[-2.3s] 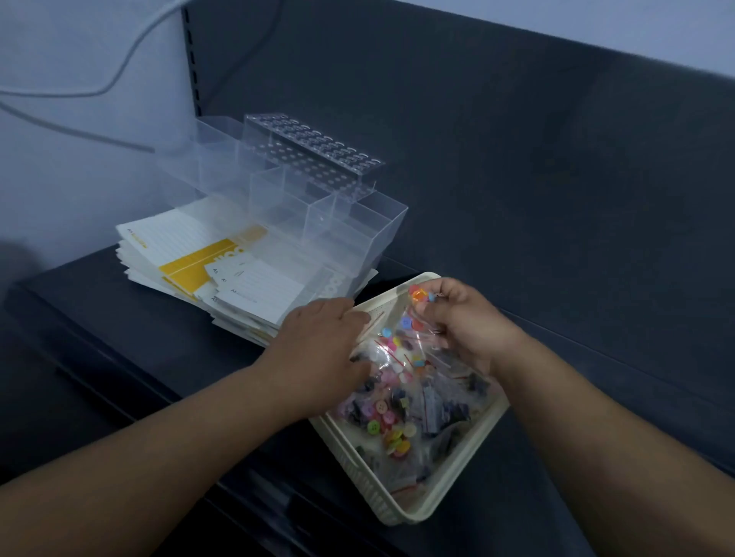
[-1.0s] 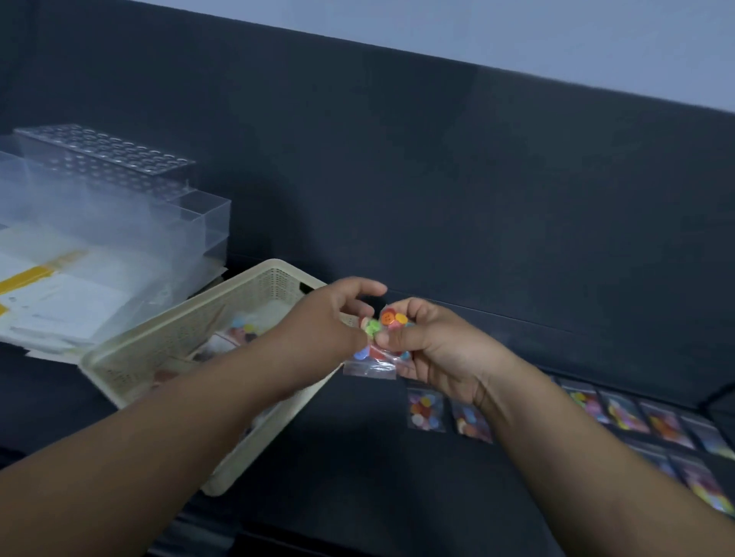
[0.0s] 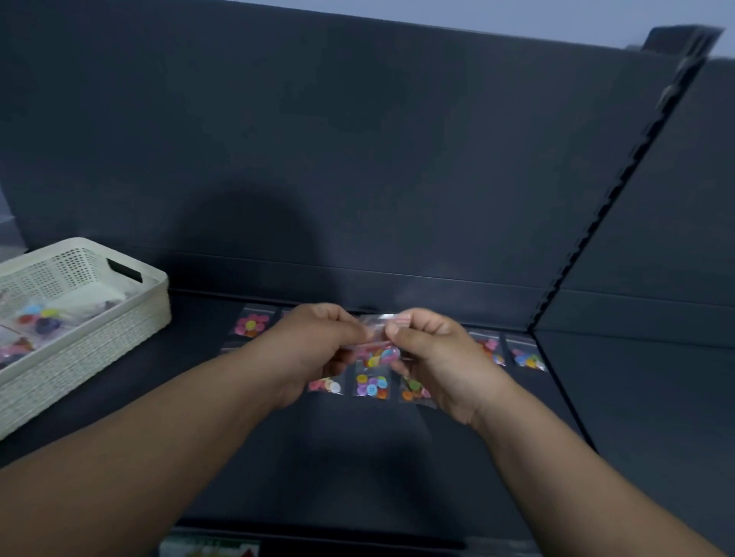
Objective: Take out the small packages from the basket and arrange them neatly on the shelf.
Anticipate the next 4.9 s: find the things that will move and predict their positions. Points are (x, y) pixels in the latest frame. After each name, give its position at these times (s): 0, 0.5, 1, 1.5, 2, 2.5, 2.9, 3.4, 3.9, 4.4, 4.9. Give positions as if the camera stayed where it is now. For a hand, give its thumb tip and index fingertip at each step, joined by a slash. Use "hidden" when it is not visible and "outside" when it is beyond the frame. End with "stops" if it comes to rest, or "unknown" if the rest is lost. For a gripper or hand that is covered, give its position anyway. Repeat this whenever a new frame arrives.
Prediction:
small bag of orange, yellow and pink buttons: (381, 351) (420, 368) (440, 379) (535, 398) (533, 396) (540, 397) stops
small bag of green, blue and pink buttons: (372, 340) (402, 342) (430, 350) (445, 390) (449, 393) (452, 370) (398, 358) (263, 385) (205, 431) (207, 416) (207, 417)
left hand: (369, 336)/(363, 337) (403, 341)/(401, 343) (428, 344)/(423, 350) (444, 371)/(453, 356) (446, 374)/(455, 360) (441, 375)/(454, 349) (387, 359)/(384, 354) (236, 412)/(231, 398) (151, 442)/(151, 424) (150, 442)/(172, 388) (161, 423)/(177, 381)
right hand: (380, 328)/(381, 330) (419, 356)/(422, 335) (447, 374)/(445, 353) (544, 396)/(554, 384) (545, 403)/(535, 406) (499, 365)/(494, 367) (406, 362)/(414, 353) (269, 376)/(271, 361) (207, 416)/(217, 391) (184, 429)/(194, 405) (183, 409)/(197, 379)

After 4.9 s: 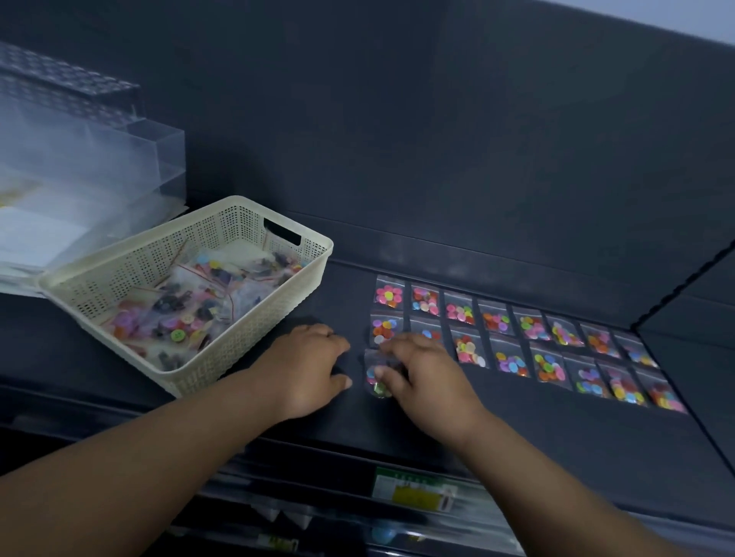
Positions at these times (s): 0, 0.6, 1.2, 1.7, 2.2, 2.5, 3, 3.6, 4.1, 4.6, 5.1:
cream plastic basket: (189, 293) (189, 293) (234, 302) (246, 308) (244, 306) (240, 306) (236, 304) (223, 306) (200, 292) stops
small bag of pink and blue buttons: hidden hidden hidden hidden hidden (139, 326) (140, 320) (148, 264) (167, 237) (383, 266) (491, 318)
small bag of purple, pink and orange buttons: hidden hidden hidden hidden (138, 311) (165, 284) (154, 279) (140, 271) (207, 252) (407, 298) (533, 373)
left hand: (354, 376)/(351, 341) (272, 289)/(264, 248) (150, 269)/(149, 231) (138, 261)/(148, 229) (107, 262)/(146, 235) (113, 256)/(148, 238) (113, 257)/(145, 239) (114, 246)/(144, 227) (177, 220)/(166, 218) (395, 255)/(380, 255) (477, 336)/(479, 315)
right hand: (375, 366)/(375, 341) (320, 298)/(311, 264) (185, 298)/(171, 272) (204, 279)/(195, 261) (160, 321)/(151, 311) (186, 286)/(171, 285) (138, 339)/(112, 311) (150, 267)/(148, 265) (221, 243)/(207, 237) (384, 268)/(402, 268) (490, 329)/(505, 332)

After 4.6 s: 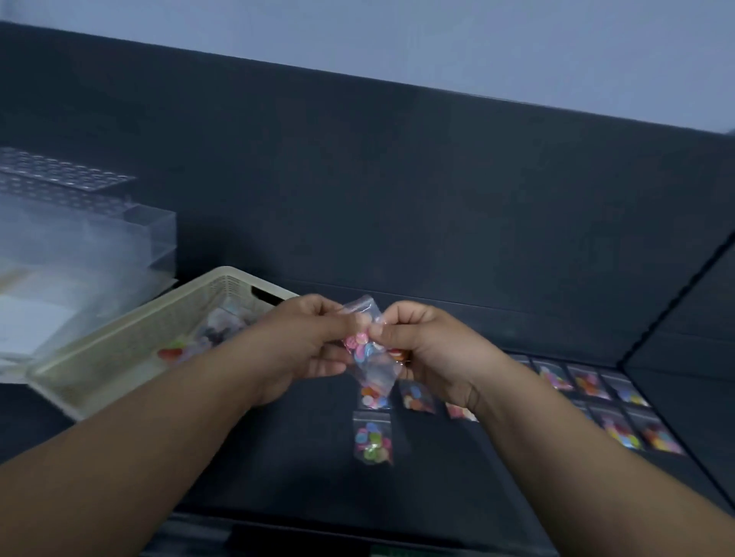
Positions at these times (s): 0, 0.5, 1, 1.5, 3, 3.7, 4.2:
small bag of pink and blue buttons: (361, 333) (466, 374) (442, 451) (425, 453) (439, 457) (435, 452) (426, 449)
small bag of purple, pink and orange buttons: (382, 366) (496, 424) (486, 480) (462, 494) (493, 472) (472, 453) (475, 455)
left hand: (371, 322)/(357, 322) (459, 393)/(458, 372) (386, 422)/(397, 422) (373, 449)/(392, 438) (444, 436)/(448, 433) (439, 454)/(444, 444) (408, 407)/(411, 379)
right hand: (362, 334)/(378, 334) (470, 385)/(484, 388) (452, 451)/(459, 457) (422, 455)/(418, 446) (506, 458)/(512, 461) (471, 461)/(468, 447) (440, 405)/(432, 386)

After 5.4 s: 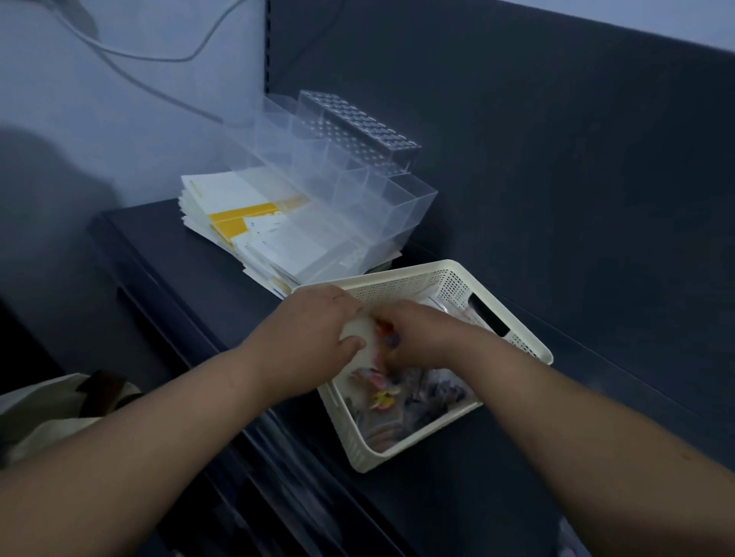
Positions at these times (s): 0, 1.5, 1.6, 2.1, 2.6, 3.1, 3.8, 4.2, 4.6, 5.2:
cream plastic basket: (413, 365) (417, 347) stops
small bag of blue, green and red buttons: hidden (556, 376) (617, 405) outside outside outside outside outside stops
small bag of pink, yellow and orange buttons: hidden (546, 356) (601, 378) outside outside outside outside outside outside outside
small bag of pink, orange and green buttons: hidden (504, 324) (546, 338) outside outside outside outside outside outside outside
left hand: (371, 331)/(367, 301) (532, 364)/(527, 347) (568, 376)/(567, 366) outside outside outside outside outside outside outside
right hand: (380, 363)/(370, 329) (529, 339)/(548, 353) (595, 360)/(594, 372) outside outside outside outside outside outside outside

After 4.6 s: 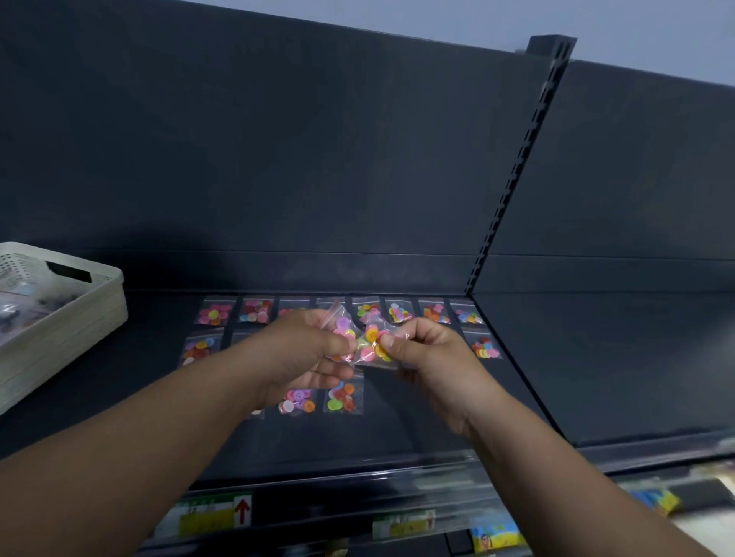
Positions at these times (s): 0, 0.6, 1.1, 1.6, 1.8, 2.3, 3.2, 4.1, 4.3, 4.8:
cream plastic basket: (46, 316) (46, 316) (46, 316) (46, 316) (46, 316) (46, 316) (46, 316) (46, 316) (46, 316) outside
small bag of pink, yellow and orange buttons: (378, 345) (393, 390) (389, 392) (388, 387) (388, 387) (396, 387) (392, 387) hidden hidden hidden
small bag of pink, orange and green buttons: (341, 332) (329, 339) (324, 337) (353, 345) (375, 343) (432, 384) (423, 383) hidden hidden hidden
left hand: (360, 346)/(356, 334) (344, 349)/(334, 335) (338, 350)/(331, 344) (352, 360)/(354, 338) (383, 356)/(376, 333) (393, 413)/(405, 376) (390, 406)/(405, 358) outside outside outside
right hand: (378, 338)/(393, 345) (392, 408)/(401, 406) (384, 394)/(374, 375) (377, 337)/(372, 337) (377, 349)/(378, 331) (434, 378)/(438, 355) (418, 378)/(414, 362) (40, 320)/(36, 267) outside outside

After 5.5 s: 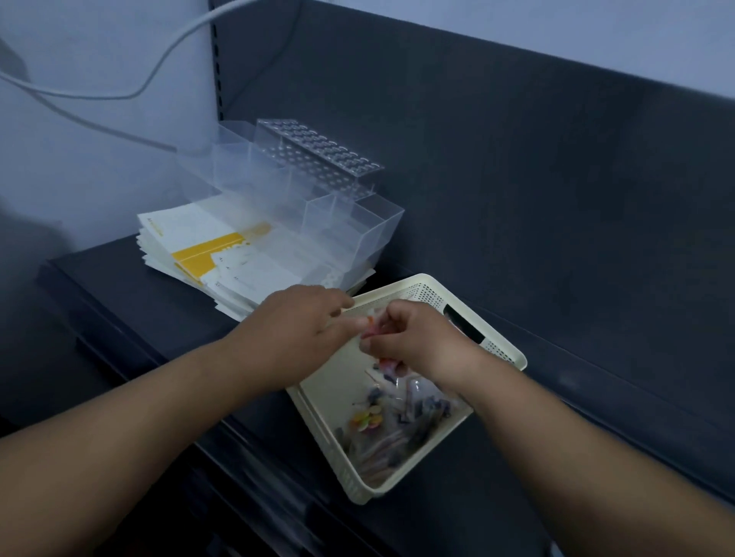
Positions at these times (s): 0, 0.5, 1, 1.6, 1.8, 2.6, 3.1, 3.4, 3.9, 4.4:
cream plastic basket: (400, 385) outside stops
small bag of red and blue buttons: (387, 356) (547, 399) outside outside outside outside outside stops
small bag of pink and orange buttons: (373, 327) (495, 356) outside outside outside outside outside outside outside hidden
left hand: (373, 315)/(359, 301) (491, 356)/(510, 359) outside outside outside outside outside outside outside outside
right hand: (359, 346)/(369, 337) (530, 385)/(519, 358) outside outside outside outside outside outside outside outside

